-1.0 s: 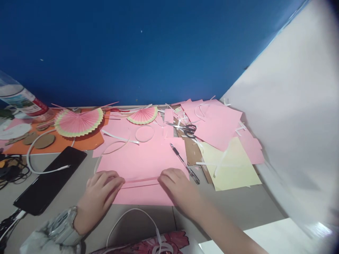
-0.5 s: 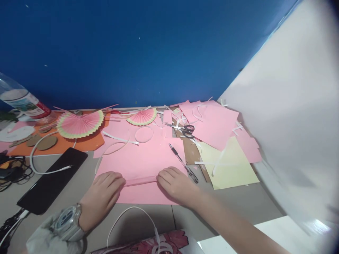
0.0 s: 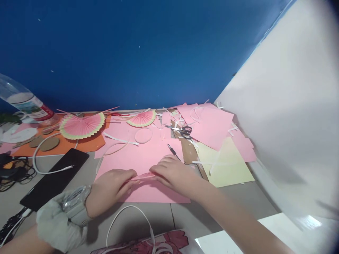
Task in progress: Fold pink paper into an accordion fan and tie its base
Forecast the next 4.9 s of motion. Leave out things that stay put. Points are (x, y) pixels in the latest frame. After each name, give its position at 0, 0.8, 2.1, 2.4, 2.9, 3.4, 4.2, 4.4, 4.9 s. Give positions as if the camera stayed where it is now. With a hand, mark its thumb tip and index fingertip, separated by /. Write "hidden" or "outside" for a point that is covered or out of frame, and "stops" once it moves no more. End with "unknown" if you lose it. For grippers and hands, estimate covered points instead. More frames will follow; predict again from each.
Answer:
pink accordion-folded paper strip with yellow ends: (143, 178) (148, 187) (149, 188) (149, 186) (151, 179) (151, 179) (153, 179) (153, 177) (150, 181)
left hand: (137, 181)/(134, 184) (143, 188)/(136, 198) (144, 187)/(131, 197) (147, 183)/(144, 194) (143, 184)/(145, 184) (140, 183)/(134, 190) (137, 186)/(127, 191) (136, 182)/(121, 194) (133, 182)/(130, 194)
right hand: (154, 176)/(156, 177) (161, 184)/(175, 188) (158, 182)/(170, 189) (152, 185)/(162, 190) (160, 175)/(160, 183) (160, 174)/(162, 181) (180, 169)/(182, 178) (180, 166)/(183, 176) (169, 170)/(168, 177)

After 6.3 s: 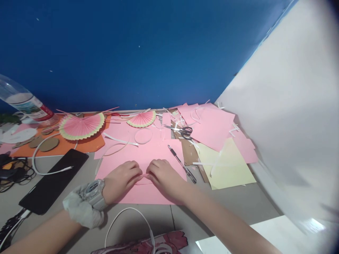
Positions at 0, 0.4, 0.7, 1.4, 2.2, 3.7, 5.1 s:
pink accordion-folded paper strip with yellow ends: (144, 178) (142, 179) (142, 179) (141, 181) (142, 184) (143, 185) (145, 176)
left hand: (142, 175)/(141, 179) (131, 176)/(130, 180) (124, 178)/(124, 181) (114, 196)/(122, 187) (124, 182)/(125, 180) (128, 190)/(133, 183) (141, 178)/(142, 174)
right hand: (146, 175)/(148, 175) (154, 176)/(154, 177) (163, 176)/(161, 177) (169, 188)/(162, 181) (159, 178)/(161, 177) (157, 182)/(157, 181) (153, 177)/(151, 175)

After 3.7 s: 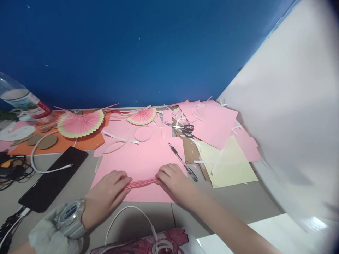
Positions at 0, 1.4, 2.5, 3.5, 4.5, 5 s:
pink accordion-folded paper strip with yellow ends: (143, 183) (145, 174) (145, 192) (147, 172) (145, 173) (147, 162)
left hand: (129, 189)/(133, 181) (141, 177)/(142, 173) (110, 196)/(112, 191) (130, 178)/(140, 173) (123, 177)/(128, 178) (137, 168)/(139, 168)
right hand: (157, 180)/(157, 179) (154, 175)/(151, 173) (177, 183)/(181, 189) (162, 173)/(159, 173) (167, 175)/(164, 176) (156, 178)/(156, 180)

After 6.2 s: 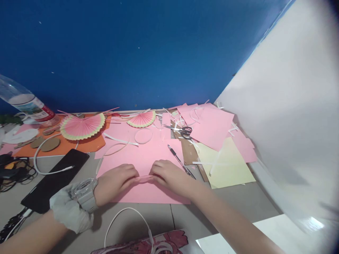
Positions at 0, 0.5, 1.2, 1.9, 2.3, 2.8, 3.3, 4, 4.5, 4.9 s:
pink accordion-folded paper strip with yellow ends: (144, 179) (143, 177) (149, 176) (151, 175) (145, 175) (142, 174) (141, 178) stops
left hand: (140, 178)/(137, 182) (130, 179)/(130, 182) (150, 177)/(146, 178) (149, 176)/(148, 178) (133, 175)/(130, 180) (114, 174)/(122, 180) (121, 180)/(124, 175) (120, 181)/(125, 182) (111, 181)/(125, 180) (108, 190)/(124, 183)
right hand: (150, 178)/(153, 179) (157, 175)/(160, 176) (157, 178)/(158, 177) (161, 176)/(159, 176) (161, 175)/(161, 177) (159, 176)/(160, 175) (160, 173)/(160, 175) (162, 173)/(162, 173) (168, 176)/(162, 176) (171, 183)/(161, 177)

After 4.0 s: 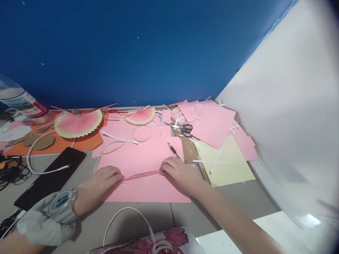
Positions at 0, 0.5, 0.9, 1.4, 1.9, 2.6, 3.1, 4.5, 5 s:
pink accordion-folded paper strip with yellow ends: (141, 174) (142, 174) (141, 176) (141, 175) (144, 179) (144, 166) (148, 157) (157, 155) (165, 154)
left hand: (119, 180)/(124, 181) (109, 181)/(124, 179) (106, 189)/(123, 182) (118, 181)/(123, 179) (134, 189)/(139, 179) (151, 157)/(152, 173) (151, 154)/(148, 177) (158, 158)/(160, 177) (160, 164)/(161, 183)
right hand: (162, 172)/(162, 172) (168, 174)/(162, 175) (171, 182)/(161, 176) (166, 174)/(161, 174) (157, 174)/(158, 176) (146, 146)/(141, 134) (153, 138)/(137, 118) (169, 121)/(164, 100) (182, 111)/(181, 90)

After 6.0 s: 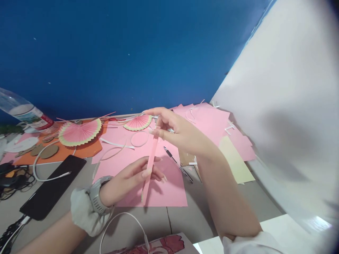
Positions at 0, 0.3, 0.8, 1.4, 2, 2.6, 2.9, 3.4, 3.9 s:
pink accordion-folded paper strip with yellow ends: (151, 162) (141, 146) (138, 151) (138, 153) (159, 147) (141, 148) (142, 153) (142, 154) (141, 156)
left hand: (153, 167)/(162, 161) (144, 150)/(150, 154) (141, 151)/(139, 165) (141, 159)/(142, 166) (123, 169)/(128, 179) (145, 151)/(146, 159) (147, 157)/(150, 161) (144, 154)/(150, 157) (144, 153)/(151, 158)
right hand: (155, 130)/(144, 115) (147, 134)/(145, 113) (139, 124)/(132, 134) (130, 150)/(123, 157) (164, 120)/(160, 131) (140, 144)/(130, 150) (146, 142)/(138, 147) (141, 146)/(135, 149) (143, 146)/(139, 146)

